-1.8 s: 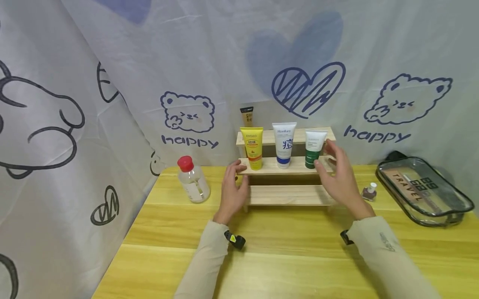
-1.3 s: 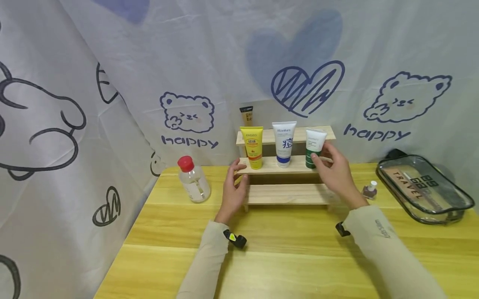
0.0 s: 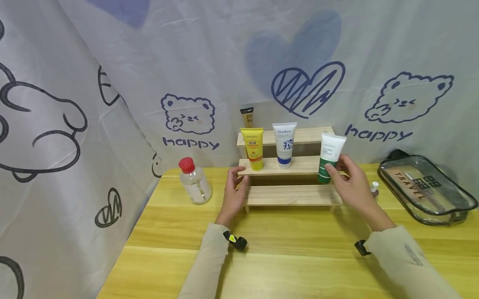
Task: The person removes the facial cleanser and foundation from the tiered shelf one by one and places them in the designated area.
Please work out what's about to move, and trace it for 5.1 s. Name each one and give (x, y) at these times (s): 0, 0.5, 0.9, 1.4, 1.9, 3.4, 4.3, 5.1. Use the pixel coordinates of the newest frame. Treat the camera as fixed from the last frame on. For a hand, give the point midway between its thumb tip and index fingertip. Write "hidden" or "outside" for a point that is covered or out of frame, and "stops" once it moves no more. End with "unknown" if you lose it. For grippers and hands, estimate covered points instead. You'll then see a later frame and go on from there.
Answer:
white and green cleanser tube: (329, 158) (342, 171) (347, 187) (356, 207) (355, 221) (347, 229) stops
right hand: (322, 160) (333, 173) (341, 185) (349, 201) (348, 209) (345, 214) (319, 200) (301, 176)

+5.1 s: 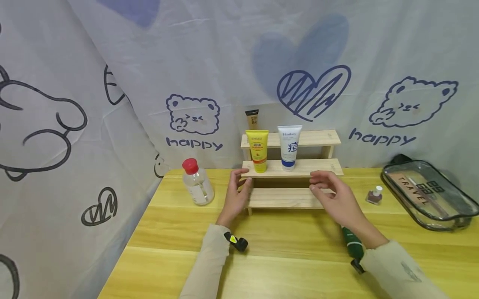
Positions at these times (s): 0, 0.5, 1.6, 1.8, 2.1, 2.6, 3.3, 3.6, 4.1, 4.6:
white and blue cleanser tube: (289, 147) (289, 147) (288, 147) (289, 146) (289, 147) (289, 148) (295, 149) (301, 149) (308, 155) (319, 162)
right hand: (305, 178) (300, 156) (293, 143) (291, 141) (289, 141) (285, 140) (292, 140) (296, 140) (304, 144) (314, 148)

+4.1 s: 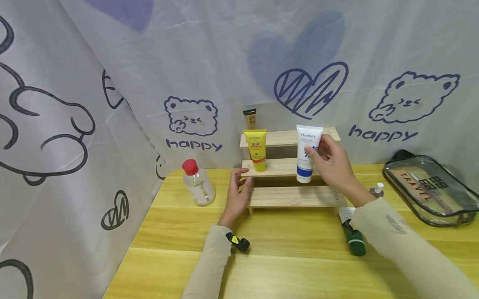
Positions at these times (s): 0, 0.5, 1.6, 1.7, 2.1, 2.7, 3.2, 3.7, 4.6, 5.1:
white and blue cleanser tube: (307, 154) (318, 160) (338, 188) (340, 189) (348, 196) (356, 209) (362, 218) (368, 228) (377, 239) (375, 240)
right hand: (302, 142) (313, 147) (332, 169) (334, 170) (341, 176) (349, 187) (355, 191) (360, 201) (367, 209) (364, 213)

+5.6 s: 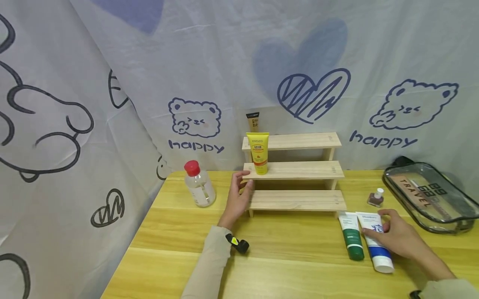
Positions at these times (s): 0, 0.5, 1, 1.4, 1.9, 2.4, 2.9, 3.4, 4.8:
white and blue cleanser tube: (376, 242) (375, 235) (370, 222) stops
right hand: (363, 216) (362, 214) (356, 196) (344, 188) (326, 177) (308, 169) (289, 160) (272, 156) (256, 155)

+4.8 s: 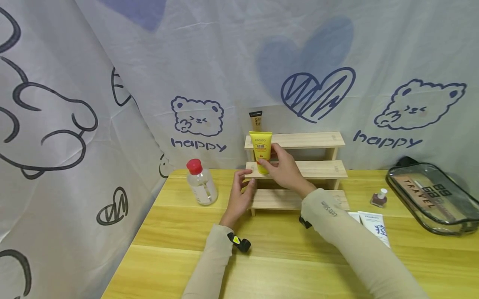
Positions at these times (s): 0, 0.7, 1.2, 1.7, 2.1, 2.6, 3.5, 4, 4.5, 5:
yellow cleanser tube: (262, 152) (268, 155) (273, 159) (281, 167) (286, 171) (292, 169) (317, 171) (330, 179) (347, 184) (360, 197)
right hand: (258, 154) (263, 156) (268, 160) (276, 168) (281, 171) (286, 169) (309, 172) (321, 179) (336, 182) (349, 194)

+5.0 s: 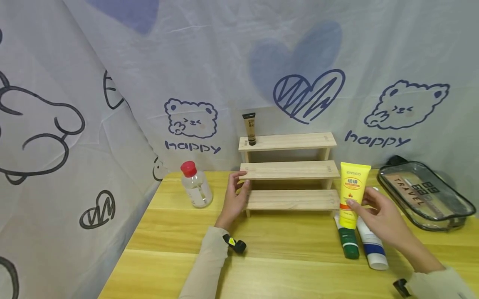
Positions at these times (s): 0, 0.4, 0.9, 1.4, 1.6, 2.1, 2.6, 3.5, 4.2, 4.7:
yellow cleanser tube: (352, 195) (359, 206) (368, 214) (378, 218) (382, 222) (388, 229) (392, 235) (396, 240) (397, 247) (397, 247)
right hand: (341, 192) (349, 200) (357, 210) (368, 211) (372, 213) (381, 219) (383, 228) (393, 225) (381, 214) (359, 206)

